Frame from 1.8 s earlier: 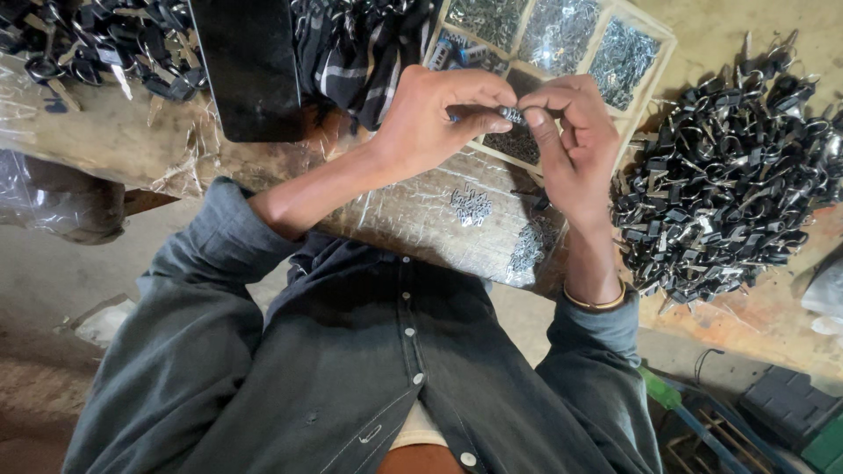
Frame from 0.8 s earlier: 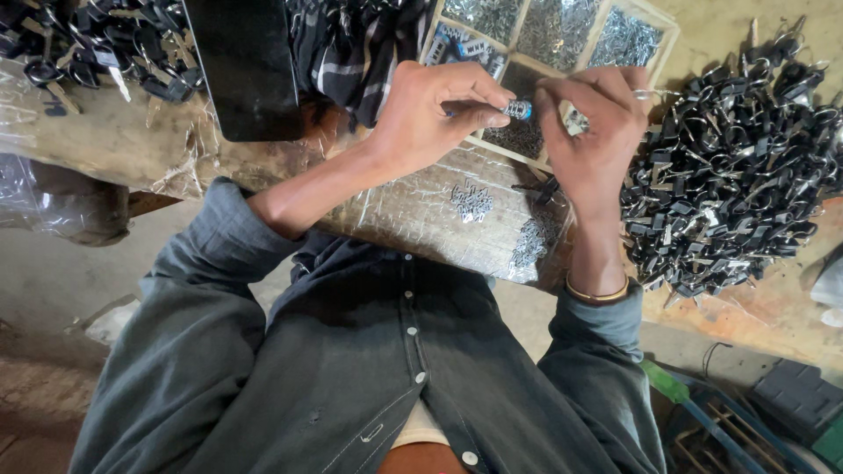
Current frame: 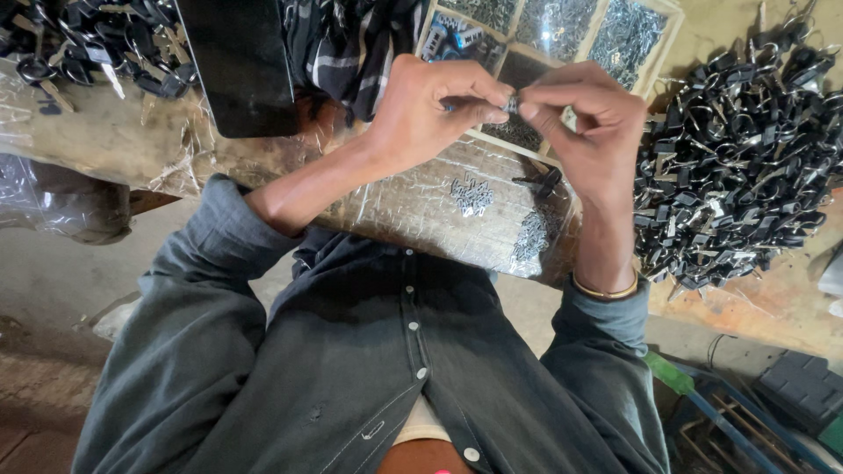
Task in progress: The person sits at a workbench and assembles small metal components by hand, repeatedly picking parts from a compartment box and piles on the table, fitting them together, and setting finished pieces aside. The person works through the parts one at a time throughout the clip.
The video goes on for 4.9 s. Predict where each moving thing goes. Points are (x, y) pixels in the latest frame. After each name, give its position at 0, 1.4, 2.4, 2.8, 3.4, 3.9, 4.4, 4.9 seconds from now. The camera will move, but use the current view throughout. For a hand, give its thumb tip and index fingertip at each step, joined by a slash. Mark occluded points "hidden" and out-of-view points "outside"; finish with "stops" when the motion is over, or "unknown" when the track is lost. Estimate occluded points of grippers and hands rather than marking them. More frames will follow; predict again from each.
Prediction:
small metal lock cylinder with blue cap: (511, 104) (461, 107) (389, 222) (389, 228) (380, 226) (380, 228) (421, 244) (427, 248)
left hand: (501, 108)/(503, 96) (448, 117)/(442, 97) (380, 233)/(375, 217) (381, 241)/(375, 225) (375, 240)/(366, 224) (376, 242)/(369, 225) (412, 255)/(410, 239) (411, 259)/(416, 248)
right hand: (521, 106)/(526, 93) (409, 223)/(426, 193) (417, 266)/(418, 251) (403, 266)/(426, 216) (402, 260)/(404, 233) (403, 256)/(425, 214) (447, 266)/(448, 258) (437, 260)/(448, 255)

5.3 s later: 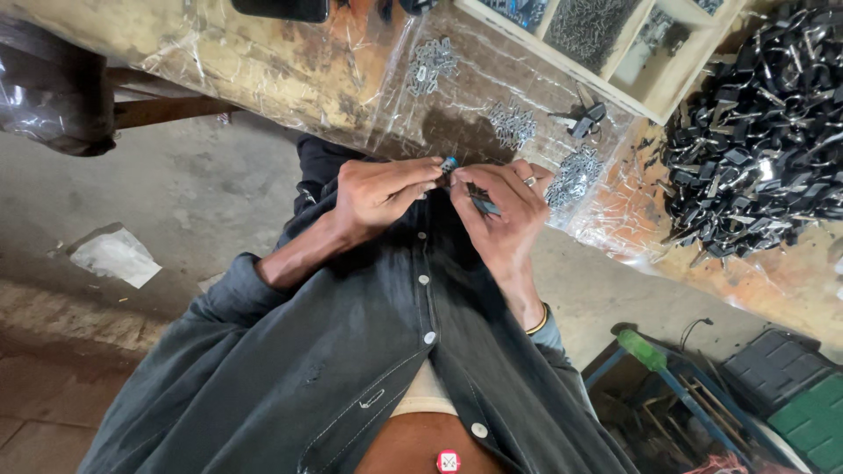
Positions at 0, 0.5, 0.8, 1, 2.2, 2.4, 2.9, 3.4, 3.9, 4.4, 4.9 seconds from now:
small metal lock cylinder with blue cap: (447, 167) (449, 164) (436, 160) (433, 156) (454, 177) stops
left hand: (428, 179)/(435, 166) (432, 177)/(435, 163) (420, 171)/(424, 156) (417, 169)/(418, 153) (441, 188)/(444, 170) (441, 192)/(446, 180) (433, 187)/(438, 169) stops
right hand: (455, 186)/(462, 175) (461, 174)/(473, 167) (493, 133)/(502, 110) (471, 166)/(482, 142) (471, 189)/(485, 176) (465, 195)/(484, 186) (478, 202)/(482, 196) (491, 192)/(524, 167) (493, 209)/(510, 195) (469, 194)/(478, 183) (477, 203)/(481, 190)

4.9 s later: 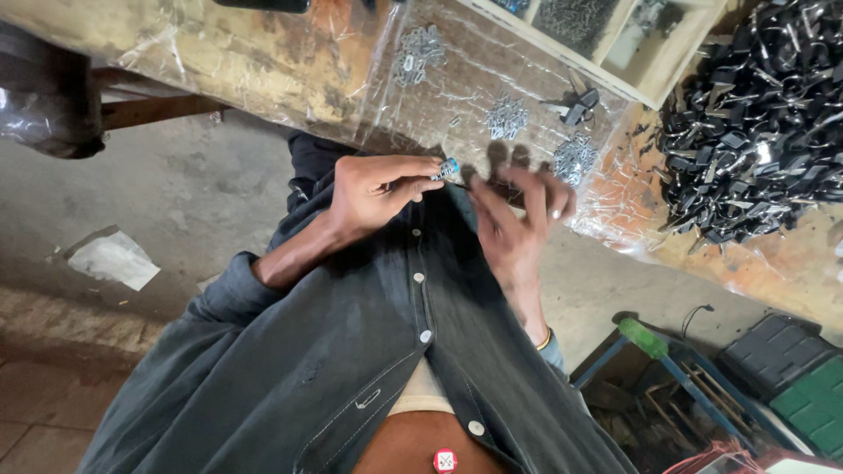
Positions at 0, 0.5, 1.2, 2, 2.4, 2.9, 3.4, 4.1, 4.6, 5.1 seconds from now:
small metal lock cylinder with blue cap: (445, 169) (450, 169) (461, 177) (439, 161) (451, 171) (457, 177) (464, 195) (450, 175) (455, 173) (466, 187)
left hand: (429, 182)/(434, 163) (437, 182)/(440, 162) (440, 193)/(447, 176) (425, 175)/(426, 157) (434, 183)/(439, 164) (433, 190)/(444, 179) (444, 204)/(452, 191) (433, 188)/(436, 172) (439, 187)/(440, 169) (450, 200)/(452, 190)
right hand: (469, 194)/(473, 181) (465, 184)/(474, 179) (467, 194)/(485, 190) (454, 199)/(459, 191) (468, 184)/(474, 179) (465, 196)/(494, 164) (519, 195)/(519, 179) (495, 209)/(510, 190) (465, 194)/(478, 188) (518, 175)/(529, 161)

